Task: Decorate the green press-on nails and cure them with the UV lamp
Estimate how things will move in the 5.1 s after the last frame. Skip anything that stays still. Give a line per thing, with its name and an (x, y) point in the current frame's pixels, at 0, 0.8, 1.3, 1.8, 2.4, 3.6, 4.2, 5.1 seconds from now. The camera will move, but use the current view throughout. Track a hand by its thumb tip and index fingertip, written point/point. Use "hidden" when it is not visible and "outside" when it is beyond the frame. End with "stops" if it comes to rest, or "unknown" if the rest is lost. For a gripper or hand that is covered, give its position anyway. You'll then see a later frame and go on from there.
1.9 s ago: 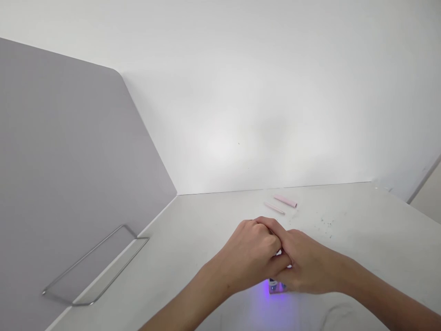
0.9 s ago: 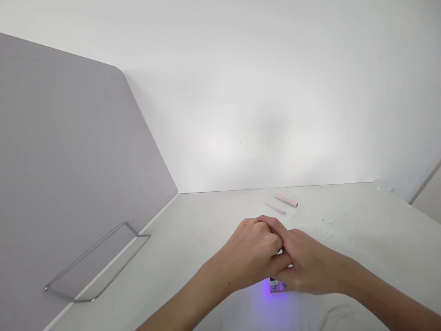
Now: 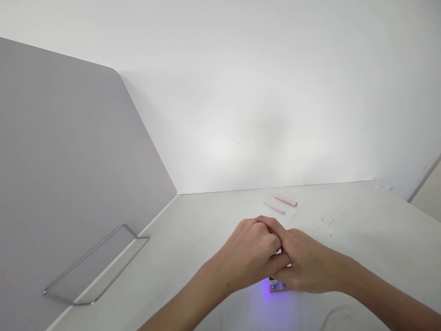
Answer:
small white handheld UV lamp: (273, 259) (273, 260) (273, 260) (272, 259) (274, 259) (273, 259) (272, 258) (265, 249)
left hand: (270, 252)/(258, 260) (271, 252)/(260, 260) (272, 250)/(259, 259) (272, 251)/(259, 260) (272, 249)/(260, 259) (271, 251)/(259, 261) (269, 247)/(266, 259) (269, 227)/(262, 230)
right hand: (277, 273)/(252, 223) (277, 273)/(252, 222) (278, 273)/(252, 222) (278, 274)/(252, 227) (279, 273)/(251, 224) (278, 272)/(250, 223) (275, 269)/(251, 220) (270, 269)/(274, 266)

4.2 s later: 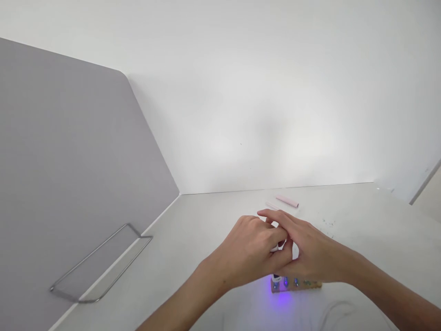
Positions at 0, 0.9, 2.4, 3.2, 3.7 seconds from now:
small white handheld UV lamp: (276, 255) (269, 246) (273, 250) (276, 250) (278, 251)
left hand: (273, 244)/(270, 255) (273, 225)/(266, 227) (280, 228)/(285, 239) (286, 232)/(285, 240) (295, 221)/(293, 220)
right hand: (279, 266)/(256, 218) (274, 266)/(278, 263) (272, 271)/(275, 274) (267, 272)/(274, 270) (266, 239)/(286, 257)

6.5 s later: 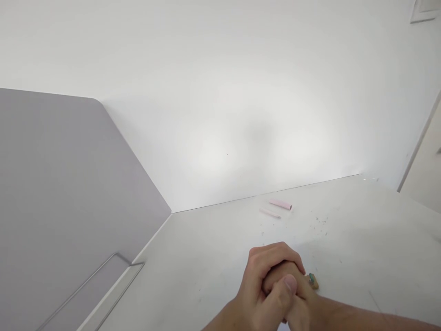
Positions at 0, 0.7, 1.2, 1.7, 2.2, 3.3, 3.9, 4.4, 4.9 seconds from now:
left hand: (294, 280)/(308, 279) (291, 281)/(302, 282) (288, 275)/(299, 280) (295, 277)/(302, 282) (295, 275)/(299, 280) (273, 287)/(294, 241) (272, 284)/(294, 247) (272, 284)/(288, 257) (271, 285)/(289, 256)

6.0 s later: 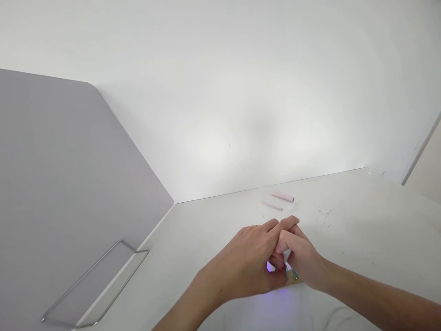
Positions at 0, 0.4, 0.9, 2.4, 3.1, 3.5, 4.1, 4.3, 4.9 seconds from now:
left hand: (278, 272)/(298, 239) (279, 268)/(298, 233) (277, 276)/(294, 253) (271, 269)/(288, 254) (269, 277)/(276, 260) (269, 284)/(274, 264) (268, 288)/(274, 268) (268, 284)/(274, 267) (274, 282)/(280, 275)
right hand: (278, 250)/(288, 260) (274, 264)/(285, 266) (270, 277)/(280, 275) (274, 285)/(292, 263) (272, 292)/(291, 270) (266, 292)/(284, 278) (262, 292)/(280, 282) (264, 289)/(277, 284) (265, 288)/(270, 293)

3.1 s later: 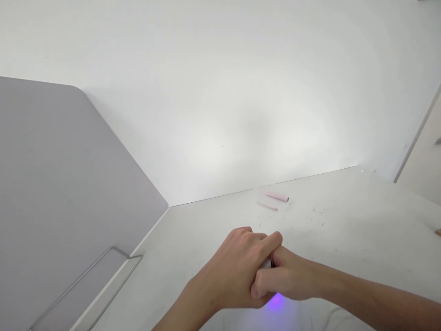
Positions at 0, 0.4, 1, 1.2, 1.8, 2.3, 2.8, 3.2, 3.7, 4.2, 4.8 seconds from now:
small white handheld UV lamp: (266, 266) (265, 266) hidden hidden hidden hidden hidden hidden (266, 274) stops
left hand: (258, 281)/(264, 265) (258, 288)/(262, 269) (256, 292)/(262, 273) (257, 288)/(261, 272) (262, 286)/(267, 279) (262, 283)/(268, 275) (260, 284)/(268, 273) (261, 284)/(266, 272) (259, 286)/(262, 273) stops
right hand: (258, 297)/(277, 274) (252, 298)/(269, 282) (249, 297)/(267, 287) (250, 294)/(263, 289) (253, 292)/(258, 297) (253, 293)/(262, 296) (255, 294)/(266, 291) (257, 298)/(272, 284) (260, 299)/(276, 280) (263, 301)/(275, 280) (263, 302)/(274, 279)

